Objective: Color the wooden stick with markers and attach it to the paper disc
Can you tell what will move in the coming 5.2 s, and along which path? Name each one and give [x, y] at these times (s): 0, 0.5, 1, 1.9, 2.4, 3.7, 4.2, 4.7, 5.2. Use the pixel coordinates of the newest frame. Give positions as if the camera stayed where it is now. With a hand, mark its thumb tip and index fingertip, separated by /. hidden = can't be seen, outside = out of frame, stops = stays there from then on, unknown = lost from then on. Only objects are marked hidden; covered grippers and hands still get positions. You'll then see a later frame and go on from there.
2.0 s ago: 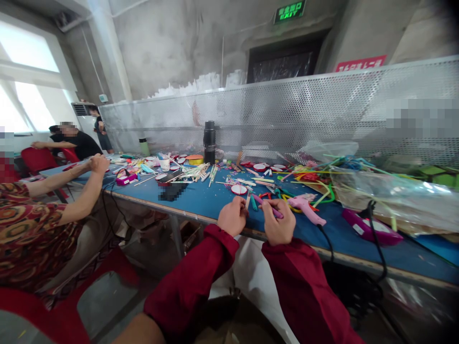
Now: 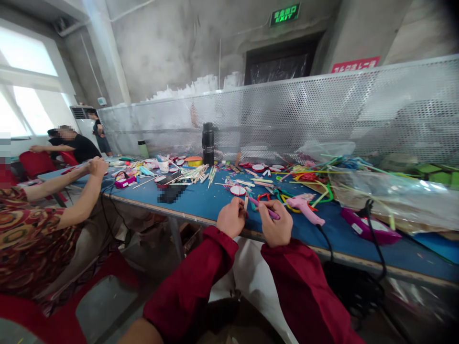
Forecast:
pink marker pen: [265, 208] [265, 208] [265, 206] [258, 201] stops
left hand: [242, 211]/[246, 207] [243, 211]/[246, 207] [247, 210]/[252, 202] [247, 200]/[246, 200] stops
right hand: [261, 202]/[259, 206] [260, 203]/[259, 206] [260, 200]/[259, 201] [253, 196]/[251, 197] [251, 200]/[250, 199] [252, 201]/[250, 199] [253, 200]/[251, 200] [252, 199]/[250, 199] [251, 200]/[248, 197]

